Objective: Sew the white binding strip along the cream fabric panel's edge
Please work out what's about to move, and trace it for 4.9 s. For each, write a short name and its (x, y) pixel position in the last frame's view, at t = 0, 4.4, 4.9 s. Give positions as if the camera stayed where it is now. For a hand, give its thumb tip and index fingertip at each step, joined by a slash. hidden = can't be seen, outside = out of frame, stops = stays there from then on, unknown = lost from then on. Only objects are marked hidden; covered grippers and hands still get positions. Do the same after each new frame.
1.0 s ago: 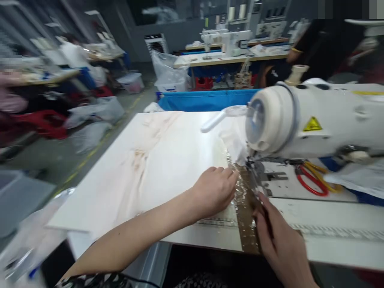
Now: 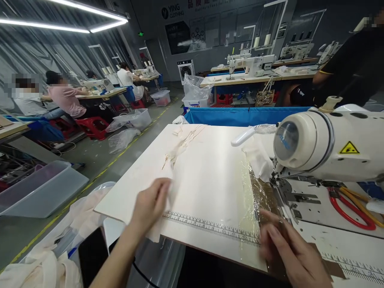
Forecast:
wooden-handled awl: (277, 226) outside outside
cream fabric panel: (159, 204) (294, 242) (295, 248)
white binding strip: hidden (313, 255) (308, 241)
left hand: (165, 184)/(169, 183) (281, 211)/(282, 198) (277, 204)/(280, 193)
right hand: (270, 223)/(261, 210) outside (336, 283)/(309, 263)

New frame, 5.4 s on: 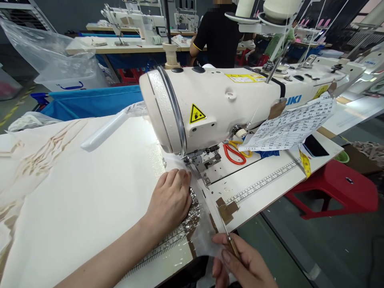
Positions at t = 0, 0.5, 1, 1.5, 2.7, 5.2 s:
wooden-handled awl: (231, 241) (231, 238) (226, 234) (214, 220) (208, 180) hidden
cream fabric panel: (205, 220) (203, 215) (201, 210) (199, 203) (197, 194) (215, 233)
white binding strip: (213, 208) (211, 205) (210, 204) (206, 197) hidden hidden
left hand: (187, 188)/(190, 173) (186, 181)/(188, 166) (190, 187)/(192, 172) (188, 187)/(191, 171) (184, 172)/(186, 169) (180, 187)/(192, 173)
right hand: (223, 243)/(210, 241) (223, 237)/(212, 240) (217, 233)/(207, 236) (209, 223)/(199, 222) (207, 191)/(200, 182) unknown

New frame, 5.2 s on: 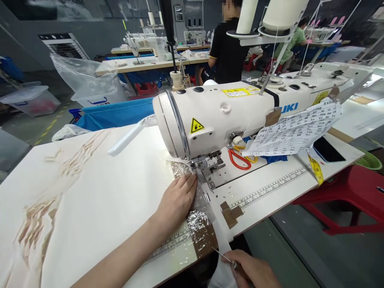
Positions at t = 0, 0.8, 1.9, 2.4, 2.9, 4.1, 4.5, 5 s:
wooden-handled awl: hidden (231, 246) (218, 203) (213, 197) (205, 203) (211, 183) stops
cream fabric panel: (219, 236) (213, 244) (208, 216) (203, 212) (195, 210) (190, 191) stops
white binding strip: hidden (218, 216) (207, 190) (203, 187) hidden hidden hidden hidden
left hand: (187, 189)/(198, 177) (185, 186)/(196, 176) (187, 181)/(198, 176) (188, 182)/(196, 176) (187, 181)/(194, 172) (188, 172)/(190, 173) stops

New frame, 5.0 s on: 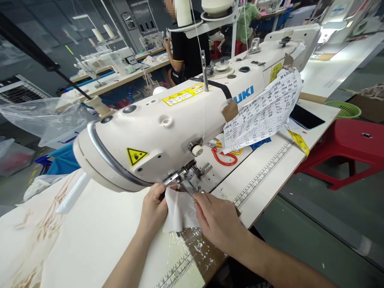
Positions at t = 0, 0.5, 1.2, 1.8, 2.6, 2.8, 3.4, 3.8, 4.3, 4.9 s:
wooden-handled awl: (200, 192) (200, 192) (200, 192) (201, 192) (201, 192) (200, 207) (235, 237) (239, 234) (215, 238) (219, 239)
cream fabric panel: (179, 210) (181, 210) (181, 208) (184, 210) (185, 212) (189, 218) (210, 239) (207, 236) (200, 234) (203, 233)
left hand: (173, 190)/(177, 189) (174, 190)/(177, 186) (173, 190)/(174, 187) (175, 190)/(177, 185) (173, 190)/(178, 189) (173, 195)/(183, 191) (182, 207)/(186, 190) (183, 208)/(186, 191) (177, 211)/(186, 192) (183, 211)/(185, 190)
right hand: (198, 204)/(194, 200) (197, 204)/(193, 197) (200, 206)/(194, 202) (199, 205)/(192, 197) (200, 204)/(193, 198) (208, 214)/(199, 206) (249, 244)/(233, 239) (250, 237)/(238, 234) (224, 241)/(210, 231) (227, 239)/(210, 230)

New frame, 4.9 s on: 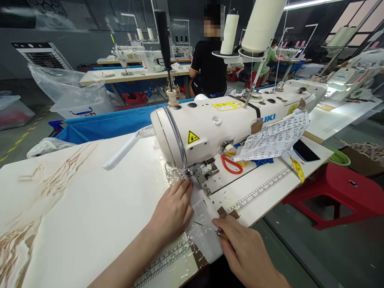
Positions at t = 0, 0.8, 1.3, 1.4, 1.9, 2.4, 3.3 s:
wooden-handled awl: (218, 232) (213, 226) (206, 215) (204, 213) (208, 217) (228, 215) (229, 209)
cream fabric panel: (204, 224) (204, 222) (198, 211) (197, 210) (200, 212) (181, 180) (176, 177)
left hand: (189, 201)/(194, 184) (195, 207)/(197, 188) (189, 202)/(194, 184) (187, 199)/(193, 182) (192, 203)/(195, 187) (196, 203)/(195, 186) (196, 205)/(196, 188)
right hand: (226, 233)/(211, 223) (221, 225)/(208, 218) (213, 217)/(201, 209) (212, 215)/(200, 207) (212, 220)/(201, 212) (227, 216)/(218, 211) (230, 213)/(226, 204)

